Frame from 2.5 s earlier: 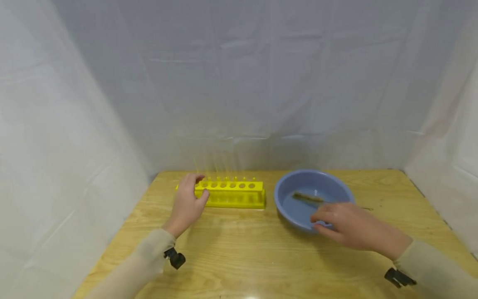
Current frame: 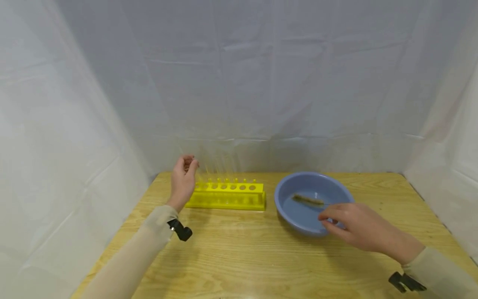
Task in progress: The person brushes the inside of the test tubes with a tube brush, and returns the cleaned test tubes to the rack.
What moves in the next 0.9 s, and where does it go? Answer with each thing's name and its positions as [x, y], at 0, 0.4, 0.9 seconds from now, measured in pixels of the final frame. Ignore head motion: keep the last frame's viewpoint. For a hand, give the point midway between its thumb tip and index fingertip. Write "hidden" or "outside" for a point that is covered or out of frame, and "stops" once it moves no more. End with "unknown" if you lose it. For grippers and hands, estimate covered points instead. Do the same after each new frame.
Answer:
clear glass test tube: [184, 158] [185, 159] [205, 172]
left hand: [192, 158] [191, 158] [213, 171]
right hand: [311, 222] [314, 219] [325, 215]

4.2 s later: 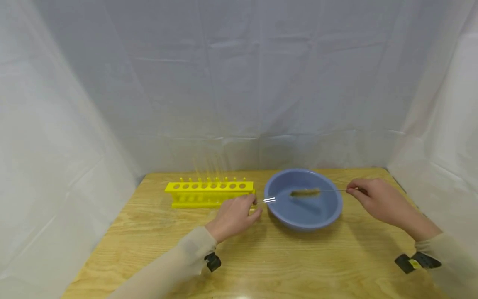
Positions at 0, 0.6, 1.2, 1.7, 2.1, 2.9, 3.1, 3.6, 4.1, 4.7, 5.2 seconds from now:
clear glass test tube: [247, 203] [251, 201] [252, 201] [255, 201] [255, 201] [256, 203] [258, 204] [261, 203] [262, 203] [268, 203] [269, 204]
wire-handled tube brush: [329, 191] [335, 188] [334, 190] [333, 193] [332, 194] [327, 196] [326, 197] [316, 198] [305, 198] [286, 201] [279, 203]
left hand: [252, 205] [256, 200] [259, 200] [264, 198] [265, 198] [264, 203] [266, 204] [268, 204] [268, 204] [277, 204] [278, 205]
right hand: [336, 190] [348, 186] [353, 187] [352, 188] [352, 190] [346, 191] [344, 191] [334, 194] [323, 195] [306, 197] [301, 189]

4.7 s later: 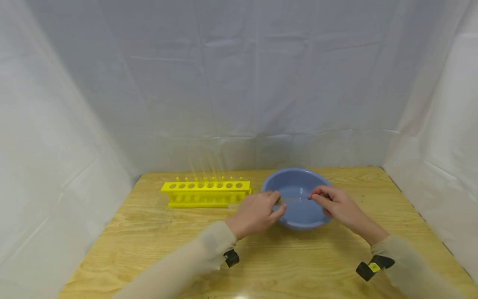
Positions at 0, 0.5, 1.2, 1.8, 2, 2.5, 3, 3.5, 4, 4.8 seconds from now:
wire-handled tube brush: [282, 200] [276, 202] [275, 203] [274, 204] [274, 205] [275, 206] [274, 205] [274, 207] stops
right hand: [302, 196] [298, 189] [290, 193] [304, 203] [305, 206] [309, 207] [304, 203] [304, 209] stops

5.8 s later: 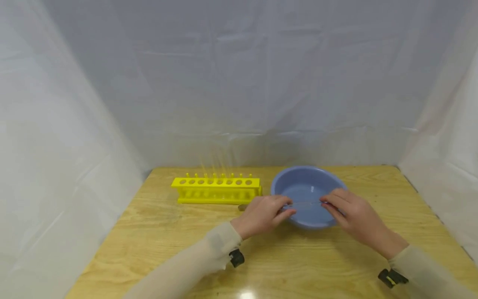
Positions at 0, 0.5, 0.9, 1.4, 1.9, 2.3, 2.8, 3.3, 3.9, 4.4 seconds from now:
right hand: [311, 201] [317, 205] [315, 205] [320, 208] [313, 202] [315, 203] [317, 211] [320, 211] [324, 204] [316, 203]

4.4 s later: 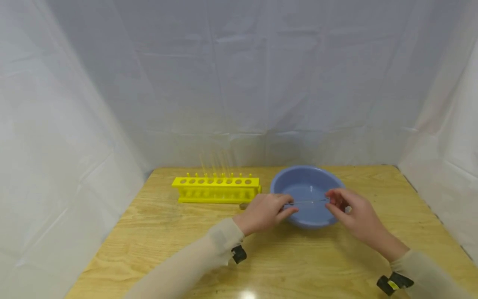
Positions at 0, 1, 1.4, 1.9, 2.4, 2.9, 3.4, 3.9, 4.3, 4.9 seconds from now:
clear glass test tube: [276, 204] [276, 205] [276, 203] [274, 201] [273, 202] [274, 202] [279, 204] [283, 204] [258, 202] [263, 204]
wire-handled tube brush: [285, 203] [284, 205] [283, 203] [282, 201] [281, 201] [283, 201] [287, 202] [292, 204] [311, 198] [317, 199]
left hand: [288, 206] [289, 207] [288, 204] [286, 203] [284, 203] [284, 204] [288, 206] [290, 206] [270, 201] [271, 205]
right hand: [316, 202] [318, 210] [317, 205] [315, 202] [317, 199] [320, 201] [325, 202] [331, 203] [351, 199] [359, 198]

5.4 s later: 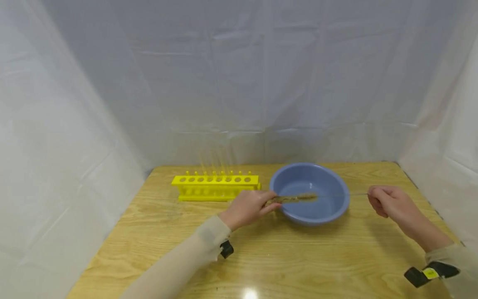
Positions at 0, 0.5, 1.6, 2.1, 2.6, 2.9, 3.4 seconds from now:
clear glass test tube: [263, 202] [260, 201] [273, 201] [271, 201] [273, 201] stops
wire-handled tube brush: [320, 196] [316, 193] [282, 201] [279, 200] [280, 200] stops
left hand: [272, 202] [271, 200] [283, 203] stops
right hand: [363, 195] [352, 192] [320, 202] [310, 200] [316, 197] [317, 198] [321, 199]

